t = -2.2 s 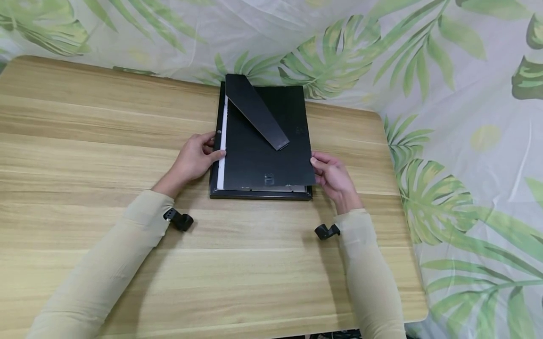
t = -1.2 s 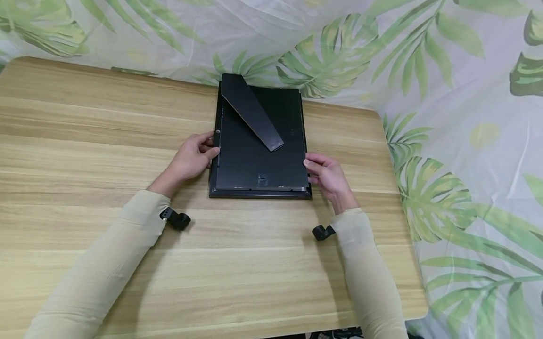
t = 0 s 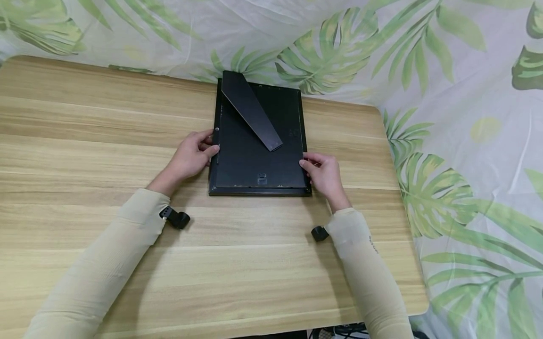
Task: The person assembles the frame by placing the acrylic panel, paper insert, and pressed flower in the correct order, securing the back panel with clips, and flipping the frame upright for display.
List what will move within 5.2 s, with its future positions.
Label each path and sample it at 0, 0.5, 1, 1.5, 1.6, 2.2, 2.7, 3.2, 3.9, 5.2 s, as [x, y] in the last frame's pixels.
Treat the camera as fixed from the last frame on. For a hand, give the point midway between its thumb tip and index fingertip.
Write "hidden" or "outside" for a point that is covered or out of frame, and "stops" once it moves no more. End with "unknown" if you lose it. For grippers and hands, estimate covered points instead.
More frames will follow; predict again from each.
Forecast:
right hand: [290, 158] [292, 157] [291, 157] [292, 156] [292, 158] [294, 166] [291, 160] [291, 158] [291, 153] [291, 146]

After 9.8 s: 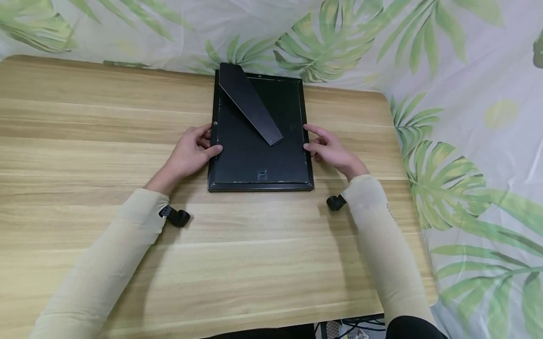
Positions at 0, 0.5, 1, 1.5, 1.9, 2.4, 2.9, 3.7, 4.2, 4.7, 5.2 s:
right hand: [293, 136] [292, 138] [288, 136] [291, 152] [289, 159] [291, 153] [293, 151] [297, 147] stops

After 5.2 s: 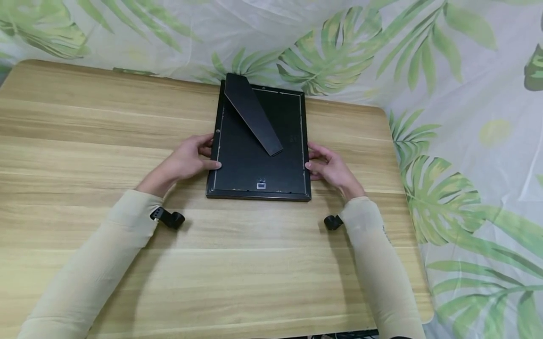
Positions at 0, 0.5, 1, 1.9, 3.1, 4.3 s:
left hand: [210, 149] [208, 149] [207, 131] [215, 113] [219, 112] [228, 163]

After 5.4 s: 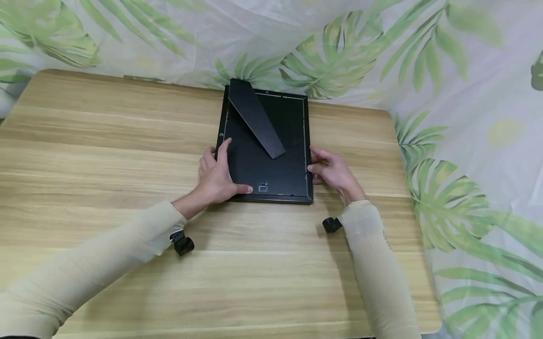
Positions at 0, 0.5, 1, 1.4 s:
left hand: [232, 163] [211, 139] [213, 133] [213, 133]
right hand: [299, 157] [298, 157] [299, 149] [293, 116]

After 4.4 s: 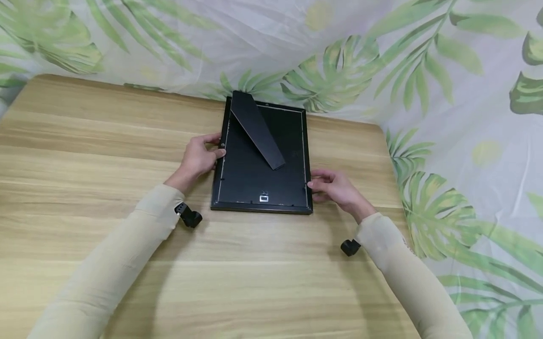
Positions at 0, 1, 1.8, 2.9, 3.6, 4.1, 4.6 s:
right hand: [298, 177] [298, 178] [297, 178] [296, 178] [290, 187] stops

